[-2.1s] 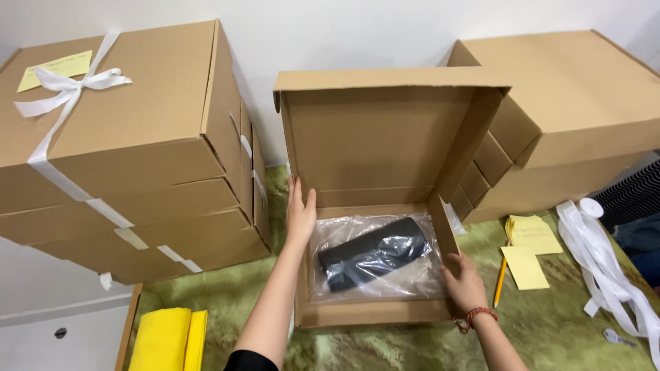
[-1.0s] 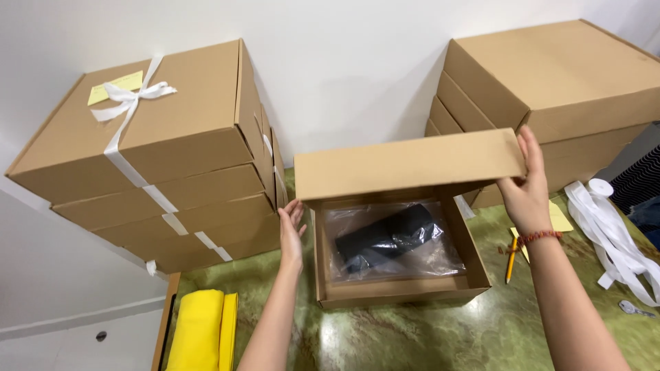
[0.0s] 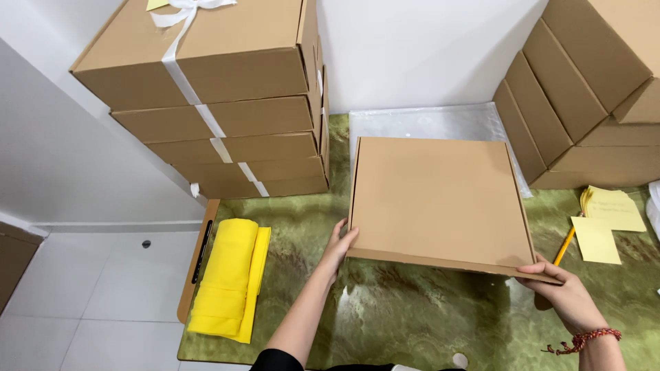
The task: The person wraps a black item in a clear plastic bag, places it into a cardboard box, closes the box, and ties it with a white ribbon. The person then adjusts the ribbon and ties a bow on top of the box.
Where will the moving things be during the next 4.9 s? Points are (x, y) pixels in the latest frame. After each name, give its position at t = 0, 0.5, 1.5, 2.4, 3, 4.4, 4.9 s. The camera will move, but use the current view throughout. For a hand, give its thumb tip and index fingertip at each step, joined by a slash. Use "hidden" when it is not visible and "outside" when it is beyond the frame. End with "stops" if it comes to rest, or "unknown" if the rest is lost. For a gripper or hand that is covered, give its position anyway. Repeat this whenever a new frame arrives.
brown cardboard mailer box: (438, 206) (457, 175) (464, 134) (464, 130) (462, 127) (434, 201) (438, 219)
left hand: (357, 227)/(349, 219) (337, 164)/(345, 150) (343, 92)/(358, 86) (347, 91)/(360, 88) (352, 105)/(358, 92) (358, 201)/(352, 212) (365, 220)/(356, 228)
right hand: (521, 283)/(519, 272) (561, 201)/(570, 169) (642, 93)/(579, 86) (641, 87)/(577, 84) (614, 104)/(595, 86) (521, 238)/(523, 234) (535, 266)/(534, 259)

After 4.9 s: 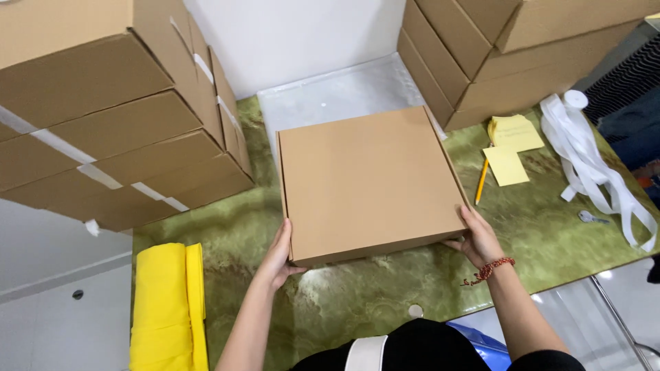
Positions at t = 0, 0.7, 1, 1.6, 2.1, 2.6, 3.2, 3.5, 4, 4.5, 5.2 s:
long white ribbon strip: (593, 170) (593, 170) (593, 170) (630, 110) (659, 29) (520, 162) (387, 185) (360, 216) (393, 225) (428, 200) (456, 241)
left hand: (290, 210)/(288, 218) (391, 224)/(378, 198) (434, 225)/(434, 197) (440, 223)/(446, 187) (439, 193)/(444, 196) (397, 179)/(399, 175) (221, 129)/(233, 117) (294, 145)/(292, 120) (384, 210)/(376, 215) (365, 196)/(354, 217) (392, 212)/(398, 211)
right hand: (460, 206)/(459, 199) (486, 209)/(476, 204) (544, 197)/(565, 194) (572, 193)/(566, 199) (486, 177)/(477, 176) (408, 207)/(399, 198) (412, 204)/(419, 184) (358, 204)/(353, 198) (374, 197)/(370, 189) (484, 190)/(488, 186) (496, 260)/(490, 270)

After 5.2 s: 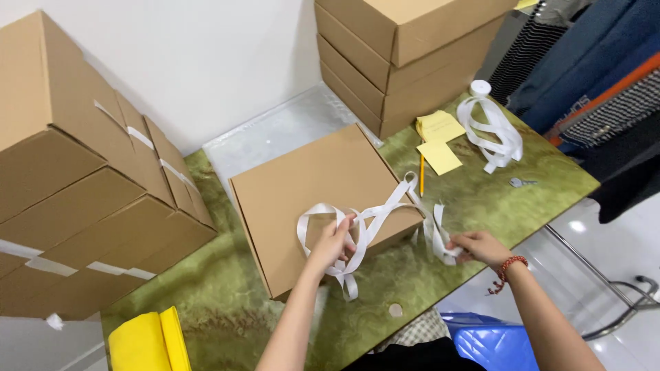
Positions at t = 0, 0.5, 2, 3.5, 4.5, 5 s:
long white ribbon strip: (366, 227) (399, 275) outside (384, 326) (332, 218) (329, 204)
left hand: (347, 219)/(354, 217) (407, 323)/(420, 328) outside outside (241, 257)/(241, 263) (243, 239)/(248, 240)
right hand: (451, 237)/(450, 248) (432, 241)/(418, 241) (444, 367)/outside (469, 280)/(489, 285) (414, 181)/(421, 188) (403, 172)/(402, 174)

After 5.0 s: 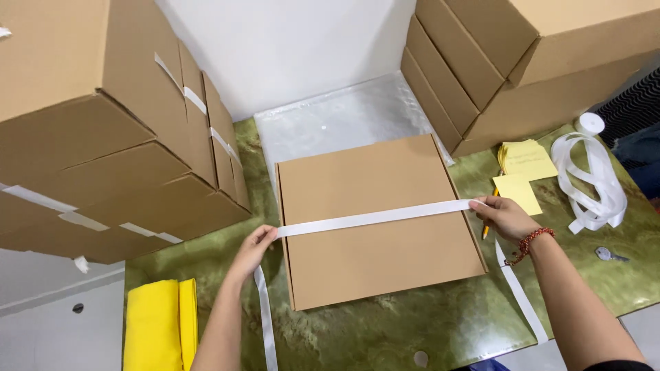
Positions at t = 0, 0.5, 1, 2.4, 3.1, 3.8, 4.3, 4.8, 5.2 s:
brown cardboard mailer box: (375, 218) (376, 218) (380, 225) (370, 197) (367, 191) stops
long white ribbon strip: (375, 217) (374, 216) (374, 214) (283, 289) (303, 246) (394, 254) (395, 238) (391, 239) (381, 243)
left hand: (275, 230)/(279, 232) (281, 234)/(287, 238) (282, 238)/(288, 243) (255, 228)/(265, 233) (292, 237)/(288, 233) (389, 252)/(389, 250) (404, 230)/(395, 240) (403, 232)/(393, 246) (383, 238)/(375, 249)
right hand: (471, 205)/(467, 205) (457, 207)/(453, 210) (463, 209)/(450, 209) (475, 197)/(466, 198) (434, 202)/(434, 207) (401, 241)/(398, 241) (379, 247)/(382, 245) (395, 249)/(401, 244) (389, 254)/(392, 249)

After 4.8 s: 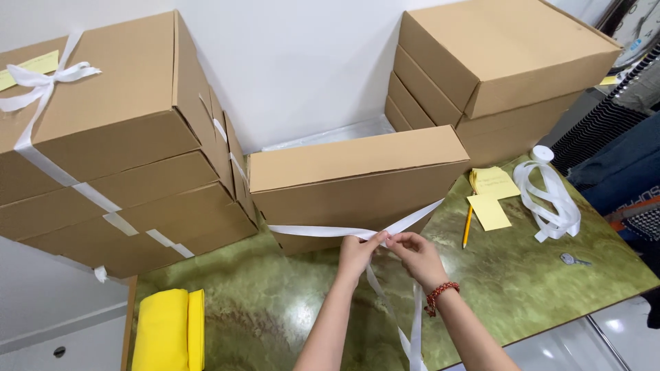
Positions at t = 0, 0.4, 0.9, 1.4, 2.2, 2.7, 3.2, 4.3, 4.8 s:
long white ribbon strip: (382, 237) (373, 240) (369, 239) (377, 237) (366, 235) (356, 226) (344, 254) (359, 236) (355, 233)
left hand: (391, 230)/(383, 245) (374, 235)/(369, 247) (317, 265)/(328, 259) (355, 261)/(347, 240) (287, 235)/(288, 248) outside (336, 83)/(322, 104) (371, 208)/(357, 206) (351, 157)/(347, 165)
right hand: (385, 244)/(390, 242) (380, 248)/(383, 245) (380, 234)/(381, 233) (385, 236)/(384, 235) (377, 241)/(377, 242) (373, 265)/(367, 268) (362, 265)/(359, 265) (370, 263)/(363, 265) (360, 270)/(354, 268)

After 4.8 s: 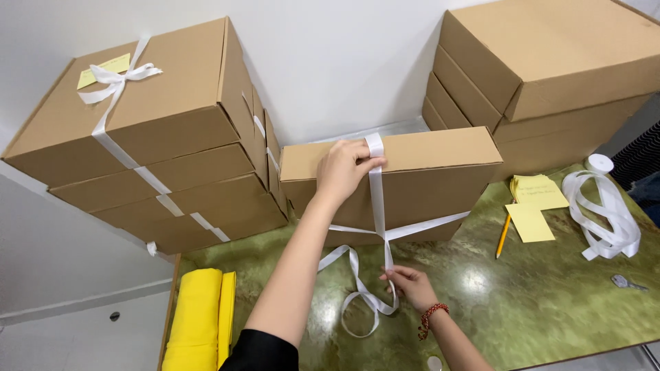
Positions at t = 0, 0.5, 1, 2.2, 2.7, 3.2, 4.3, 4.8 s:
brown cardboard mailer box: (388, 188) (388, 188) (388, 188) (386, 180) (381, 168) (358, 220) (358, 315) (369, 306)
long white ribbon strip: (385, 235) (383, 240) (384, 239) (375, 220) (368, 208) (325, 267) (345, 276) (368, 294)
left hand: (384, 159)/(380, 167) (384, 160)/(369, 162) (383, 152)/(384, 141) (396, 179)/(385, 138) (362, 139)/(358, 116) (281, 187)/(300, 161) (357, 351)/(356, 308) outside/(388, 368)
right hand: (388, 273)/(382, 270) (388, 291)/(380, 290) (396, 293)/(385, 298) (379, 260)/(375, 265) (418, 255)/(414, 261) (423, 263)/(412, 256) (384, 254)/(365, 232) (380, 310)/(368, 290)

